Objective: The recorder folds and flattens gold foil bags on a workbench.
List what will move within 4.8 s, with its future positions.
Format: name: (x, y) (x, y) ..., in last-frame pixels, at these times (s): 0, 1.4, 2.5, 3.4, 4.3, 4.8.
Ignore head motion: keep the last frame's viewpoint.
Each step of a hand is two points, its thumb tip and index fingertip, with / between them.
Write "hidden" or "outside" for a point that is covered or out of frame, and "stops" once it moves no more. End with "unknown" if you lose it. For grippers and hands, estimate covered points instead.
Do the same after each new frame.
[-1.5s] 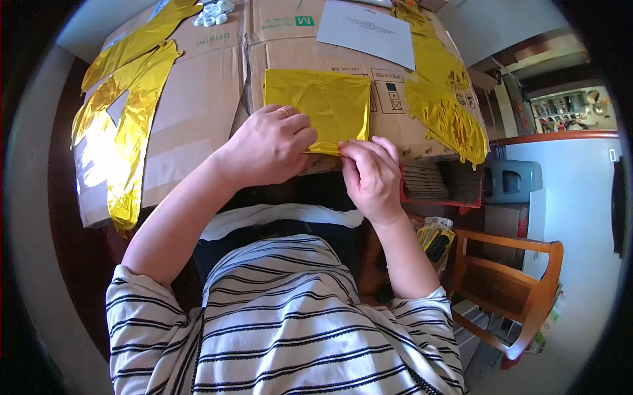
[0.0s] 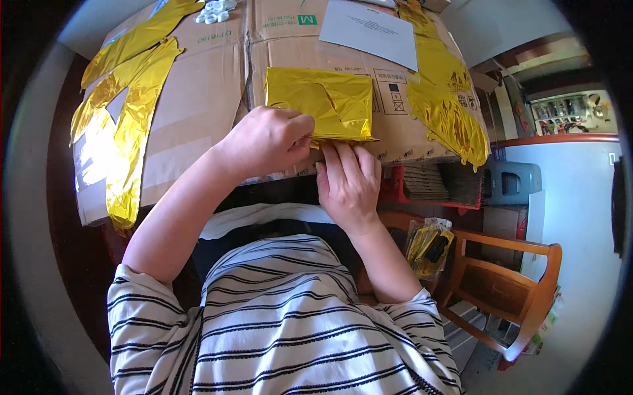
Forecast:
small white ribbon roll: hidden (286, 24) (327, 146) hidden hidden hidden
left hand: (302, 141)/(300, 134) (308, 154)/(300, 146) (302, 148)/(305, 135) (305, 141)/(308, 128) (307, 144)/(303, 135) (308, 135)/(304, 126)
right hand: (320, 167)/(327, 145) (277, 31)/(278, 27) (332, 157)/(332, 152) (338, 158)/(337, 141) (336, 158)/(341, 148) (339, 129)/(354, 91)

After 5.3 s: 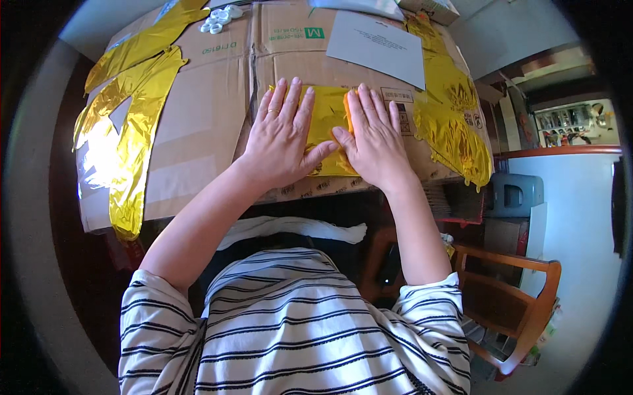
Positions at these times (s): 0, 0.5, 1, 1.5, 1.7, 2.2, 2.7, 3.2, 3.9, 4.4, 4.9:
folded gold foil balloon: (324, 129) (328, 129) (337, 147) (361, 189) (365, 195) (393, 184) (383, 156) (335, 189) (328, 190) (339, 204) (341, 213)
white printed packaging sleeve: (377, 47) (377, 47) (377, 47) (377, 47) (377, 47) (377, 47) (366, 56) (328, 73) (326, 75) (323, 81) (319, 92)
small white ribbon roll: hidden hidden hidden (356, 236) (361, 242) (399, 236) (408, 210) (375, 235) (369, 233) (379, 249) (378, 254)
left hand: (331, 142)/(307, 88) (329, 144)/(306, 90) (326, 146)/(318, 96) (341, 189)/(348, 141) (341, 188)/(350, 142) (343, 76)/(346, 60) (341, 79)/(342, 65) (300, 106)/(297, 94) (287, 120)/(290, 109) (292, 133)/(292, 126) (291, 138)/(287, 135)
right hand: (336, 127)/(356, 90) (337, 128)/(359, 90) (410, 149)/(419, 139) (373, 206)/(370, 183) (375, 211)/(375, 189) (414, 202)/(408, 185) (415, 171)/(402, 157) (367, 198)/(353, 175) (360, 196)/(347, 177) (371, 213)/(357, 189) (370, 221)/(357, 200)

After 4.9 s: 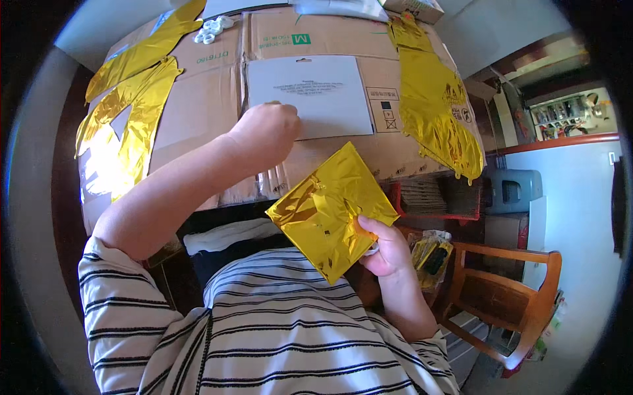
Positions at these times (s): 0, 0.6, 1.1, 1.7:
folded gold foil balloon: (333, 210) (336, 222) (333, 221) (344, 191)
white printed packaging sleeve: (308, 96) (312, 108) (312, 108) (306, 113)
small white ribbon roll: (371, 250) (375, 261) (372, 261) (367, 236)
left hand: (283, 140)/(279, 137) (294, 160)/(304, 144) (304, 146)/(297, 146) (301, 156)/(300, 152)
right hand: (361, 217)/(349, 198) (366, 230)/(353, 209) (361, 228)/(348, 205) (365, 200)/(358, 180)

